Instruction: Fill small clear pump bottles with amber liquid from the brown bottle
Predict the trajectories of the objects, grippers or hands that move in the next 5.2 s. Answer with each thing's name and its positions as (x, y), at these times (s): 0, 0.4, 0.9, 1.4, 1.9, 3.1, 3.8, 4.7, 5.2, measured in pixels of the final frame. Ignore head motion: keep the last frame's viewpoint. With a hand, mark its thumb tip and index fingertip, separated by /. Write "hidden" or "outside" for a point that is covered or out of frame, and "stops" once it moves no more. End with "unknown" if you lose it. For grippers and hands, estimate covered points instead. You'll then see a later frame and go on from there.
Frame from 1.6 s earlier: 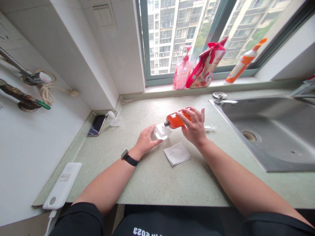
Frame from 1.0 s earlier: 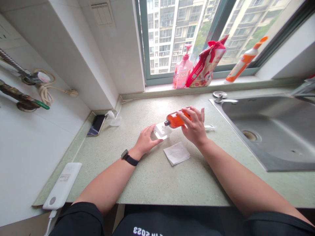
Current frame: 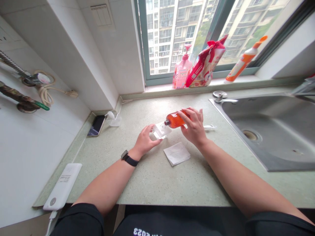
amber brown bottle: (178, 119) (184, 114) (201, 107) (195, 111) (191, 112) stops
white pump head with tube: (210, 127) (210, 127) hidden hidden hidden (209, 127) (193, 119) (182, 129) (176, 126)
right hand: (184, 124)/(176, 112) (180, 121)/(187, 106) (190, 114)/(203, 102) (186, 117)/(195, 109) (184, 118)/(196, 104) (207, 130)/(206, 125) (195, 124)/(197, 118) (184, 133)/(182, 127) (173, 129)/(174, 125)

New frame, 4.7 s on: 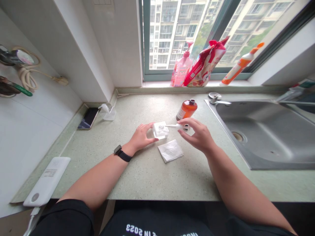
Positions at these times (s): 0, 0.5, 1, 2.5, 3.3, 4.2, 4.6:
white pump head with tube: (179, 127) (174, 122) (163, 122) stops
right hand: (180, 130)/(178, 125) (169, 126)/(171, 122) (161, 127)/(162, 122) (166, 131)/(164, 118) (165, 131)/(164, 119) (166, 129)/(167, 116) (163, 130)/(161, 121)

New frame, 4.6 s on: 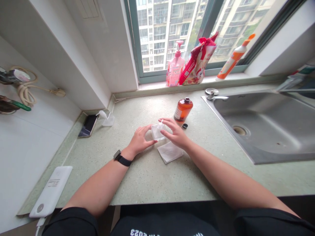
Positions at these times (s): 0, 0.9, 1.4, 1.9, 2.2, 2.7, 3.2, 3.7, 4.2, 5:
small clear square bottle: (157, 133) (157, 132) (166, 128) (217, 107) (210, 111) (201, 111) stops
white pump head with tube: (160, 125) (161, 125) (176, 118) (240, 98) (222, 103) (208, 102) stops
small clear square bottle: (108, 121) (108, 121) (108, 121) (108, 121) (108, 121) (108, 121) (108, 121) (108, 121) (106, 120) (142, 124)
white pump head with tube: (102, 114) (102, 114) (102, 114) (102, 114) (102, 114) (102, 114) (102, 114) (102, 114) (101, 116) (135, 116)
left hand: (158, 141)/(154, 127) (158, 141)/(152, 127) (155, 136)/(152, 125) (153, 134)/(153, 130) (153, 135)/(154, 131) (154, 136)/(155, 133) (153, 137)/(155, 134) (143, 127)/(143, 123) (113, 119)/(91, 115) (142, 127)/(130, 114)
right hand: (161, 131)/(157, 123) (160, 129)/(160, 127) (174, 122)/(172, 120) (229, 101)/(226, 97) (217, 105)/(216, 104) (206, 105)/(205, 103) (231, 102)/(226, 99) (169, 139)/(166, 140) (172, 136)/(168, 135) (172, 133)/(167, 128)

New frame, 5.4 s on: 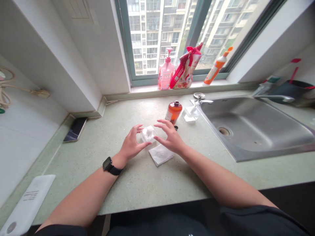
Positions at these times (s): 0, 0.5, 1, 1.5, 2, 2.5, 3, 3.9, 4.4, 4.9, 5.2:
white pump head with tube: (149, 131) (150, 133) (151, 132) (151, 132) (150, 132) (149, 132) (151, 132) (167, 128) (168, 128) (168, 128) (189, 120)
right hand: (154, 136)/(153, 127) (147, 135)/(151, 132) (147, 135)/(149, 132) (154, 133)/(154, 131) (154, 131)/(155, 122) (147, 136)/(146, 128) (150, 135)/(149, 131) (165, 131)/(163, 126) (165, 131)/(163, 128) (167, 130)/(164, 127) (187, 122)/(184, 119)

